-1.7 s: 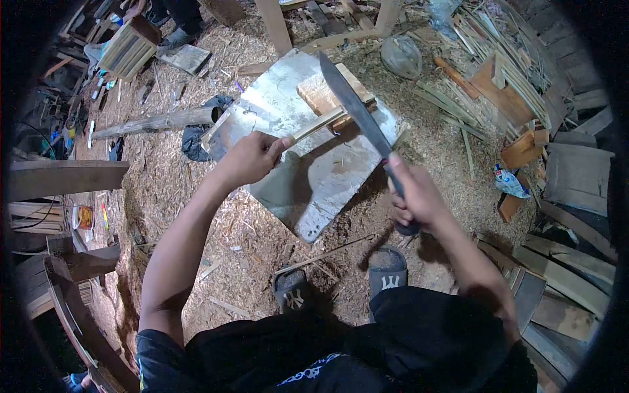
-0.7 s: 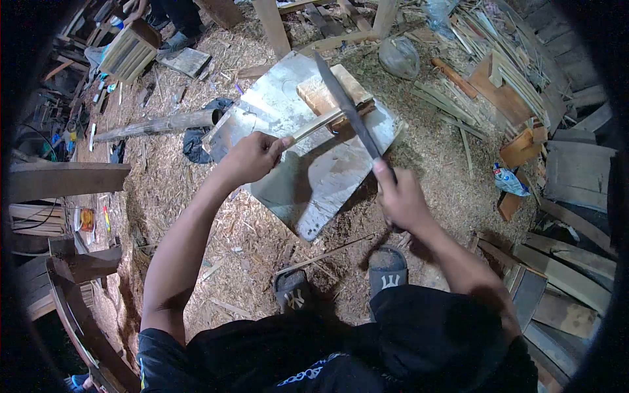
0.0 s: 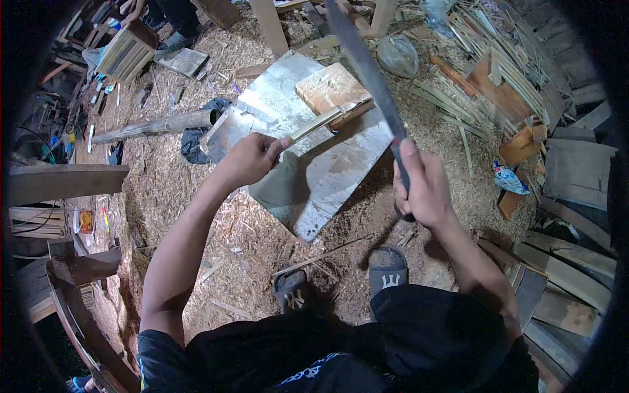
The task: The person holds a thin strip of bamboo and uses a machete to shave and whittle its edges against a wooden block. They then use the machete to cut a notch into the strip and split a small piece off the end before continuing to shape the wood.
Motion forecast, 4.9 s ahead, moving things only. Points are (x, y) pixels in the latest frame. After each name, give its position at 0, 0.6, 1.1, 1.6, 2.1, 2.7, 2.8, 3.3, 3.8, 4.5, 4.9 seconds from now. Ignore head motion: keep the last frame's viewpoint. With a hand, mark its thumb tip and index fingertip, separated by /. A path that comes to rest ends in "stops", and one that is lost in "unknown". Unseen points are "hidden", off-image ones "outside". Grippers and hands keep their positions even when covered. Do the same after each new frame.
machete with black handle: (383, 100) (374, 113) (370, 109) (373, 108) (376, 125) (386, 98) (406, 99) (370, 104) (363, 123) (358, 114) (359, 116)
left hand: (291, 137)/(268, 162) (283, 134)/(273, 144) (278, 143)/(271, 141) (278, 147)/(272, 143) (281, 146)/(272, 144) (279, 147)/(272, 145) (279, 148)/(273, 145) (281, 148)/(273, 145) (280, 146)/(272, 145) (279, 133)/(274, 134) (286, 132)/(278, 137)
right hand: (401, 143)/(398, 179) (396, 150)/(394, 186) (386, 153)/(388, 174) (392, 141)/(393, 183) (391, 138)/(389, 178) (404, 136)/(395, 176) (401, 144)/(395, 171) (393, 141)/(395, 176) (380, 147)/(395, 184) stops

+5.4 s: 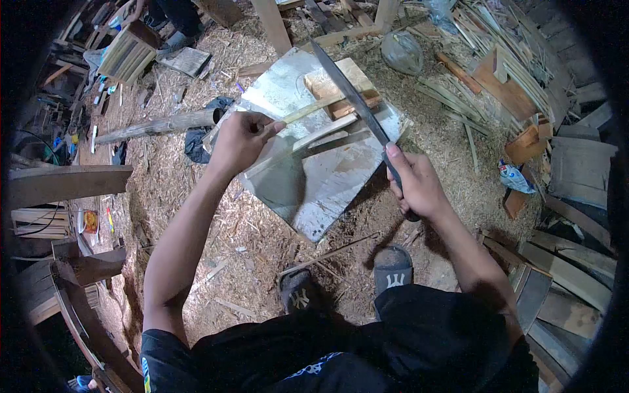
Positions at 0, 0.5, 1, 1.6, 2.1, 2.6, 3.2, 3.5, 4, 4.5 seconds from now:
machete with black handle: (366, 113) (365, 116) (366, 114) (372, 91) (401, 87) (386, 88) (397, 85) (364, 109) (361, 110) (360, 113)
thin bamboo strip being shaped: (300, 113) (311, 119) stops
left hand: (285, 124)/(271, 131) (296, 130)/(283, 138) (299, 133)/(282, 150) (299, 132)/(282, 148) (297, 132)/(277, 149) (298, 132)/(281, 144) (298, 132)/(281, 145) stops
right hand: (391, 145)/(394, 176) (388, 154)/(396, 178) (389, 150)/(395, 175) (390, 147)/(391, 163) (411, 134)/(403, 163) (404, 135)/(403, 168) (405, 132)/(401, 160) (386, 139)/(391, 170) (383, 137)/(391, 167) (381, 147)/(386, 170)

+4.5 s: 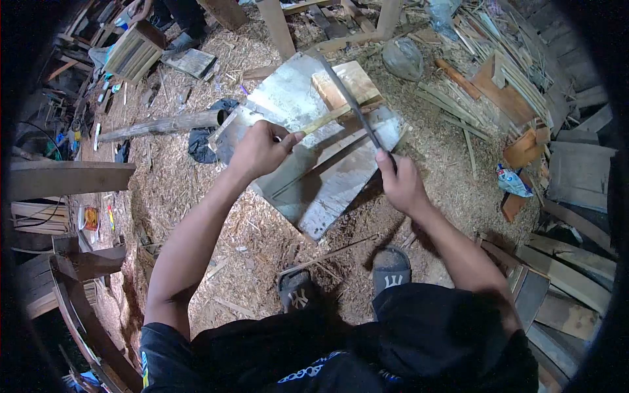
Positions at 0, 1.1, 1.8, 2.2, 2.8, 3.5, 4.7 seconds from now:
machete with black handle: (361, 116) (368, 113) (364, 110) (363, 106) (364, 109) (328, 141) (329, 128)
thin bamboo strip being shaped: (314, 125) (312, 125) (308, 121) (308, 121) (310, 119) (311, 138) (314, 142)
left hand: (300, 134)/(282, 149) (298, 136)/(286, 144) (290, 129)/(289, 126) (289, 130)/(287, 128) (291, 128)/(290, 127) (300, 149)/(301, 152) (304, 142)/(316, 152)
right hand: (380, 148)/(385, 171) (392, 143)/(393, 176) (388, 143)/(389, 176) (385, 137)/(384, 172) (382, 138)/(388, 169) (359, 167)/(371, 166) (361, 161)/(378, 153)

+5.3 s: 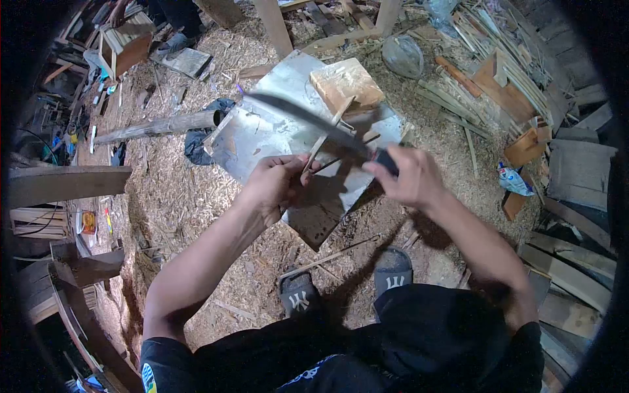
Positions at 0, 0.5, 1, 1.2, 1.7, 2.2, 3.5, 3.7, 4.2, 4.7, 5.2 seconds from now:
machete with black handle: (333, 132) (332, 136) (332, 120) (337, 104) (343, 114) (347, 107) (347, 119) (341, 132) (341, 128) (341, 104) (333, 110)
thin bamboo strip being shaped: (316, 147) (314, 144) (316, 140) (314, 141) (315, 144) (311, 149) (314, 142) (312, 144) (309, 143) (292, 133) (288, 130)
left hand: (302, 153)/(314, 166) (302, 151)/(313, 161) (305, 142)/(315, 160) (306, 143)/(316, 161) (304, 147)/(311, 163) (306, 160)/(310, 160) (306, 142)/(311, 158) (304, 141)/(310, 158) (300, 141)/(306, 156) (281, 138)/(284, 155) (280, 135)/(281, 158)
right hand: (373, 161)/(390, 152) (375, 159)/(394, 149) (371, 143)/(396, 151) (376, 138)/(399, 143) (379, 151)/(404, 155) (376, 146)/(399, 158) (383, 150)/(406, 160) (384, 157)/(407, 161) (385, 151)/(409, 159) (379, 138)/(399, 140) (385, 142)/(403, 143)

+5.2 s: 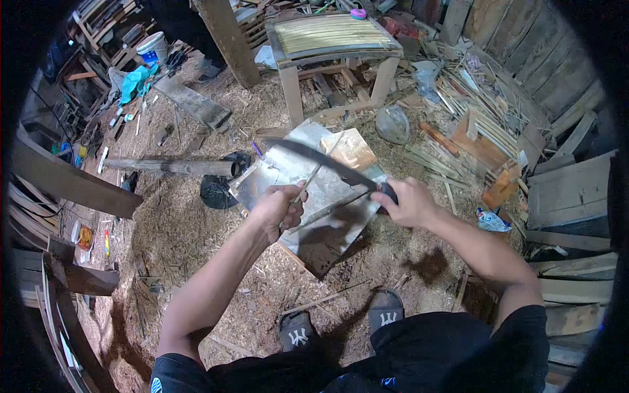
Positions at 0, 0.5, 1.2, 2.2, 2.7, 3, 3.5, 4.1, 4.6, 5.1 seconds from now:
machete with black handle: (340, 168) (337, 172) (327, 171) (367, 123) (328, 182) (313, 191) (321, 185) (357, 149) (331, 179) (374, 144)
thin bamboo strip being shaped: (309, 180) (313, 167) (319, 159) (322, 185) (322, 179) (328, 183) (332, 176) (314, 184) (319, 188) (302, 186)
left hand: (302, 183)/(302, 199) (308, 175)/(309, 197) (311, 177)/(314, 193) (316, 189)/(317, 211) (321, 196)/(325, 203) (320, 205)/(325, 206) (321, 204)/(326, 203) (309, 195)/(314, 208) (314, 200)/(318, 215) (299, 194)/(303, 204)
right hand: (377, 190)/(390, 192) (377, 193)/(391, 192) (363, 198)/(380, 189) (381, 166)/(397, 163) (368, 208)/(384, 194) (359, 217)/(377, 204) (365, 207)/(382, 190) (388, 180)/(400, 183) (369, 203)/(386, 193) (397, 170)/(409, 178)

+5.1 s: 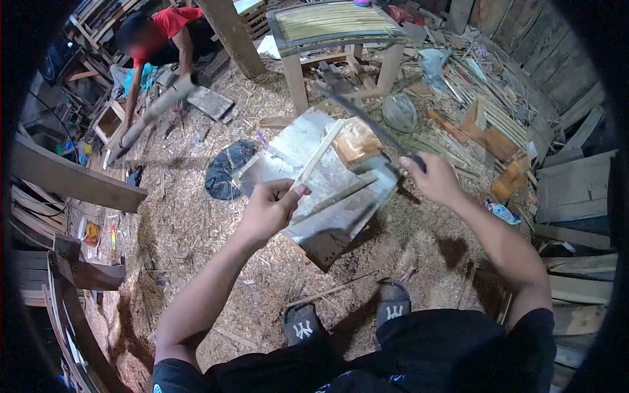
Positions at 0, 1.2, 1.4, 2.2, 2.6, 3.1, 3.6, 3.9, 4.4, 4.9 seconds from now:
machete with black handle: (379, 132) (370, 104) (377, 104) (343, 131) (343, 139) (345, 145) (363, 144) (362, 146) (376, 147) (379, 151)
thin bamboo strip being shaped: (305, 175) (316, 167) (317, 159) (324, 162) (325, 160) (322, 167) (312, 175) (302, 175) (313, 183) (319, 184)
left hand: (302, 183)/(306, 193) (292, 176)/(293, 178) (279, 161)/(281, 164) (285, 132)/(286, 142) (299, 139)/(305, 146) (310, 146)/(315, 150) (307, 154)/(311, 155) (306, 154)/(310, 156) (319, 176)/(322, 167) (324, 179)/(332, 172)
right hand: (403, 158)/(417, 166) (371, 148)/(376, 149) (376, 149)/(380, 149) (357, 178)/(362, 175) (348, 184)/(352, 180) (351, 187)/(354, 188) (368, 187)/(372, 186) (368, 189)/(372, 189) (382, 186)/(385, 190) (386, 188)/(393, 194)

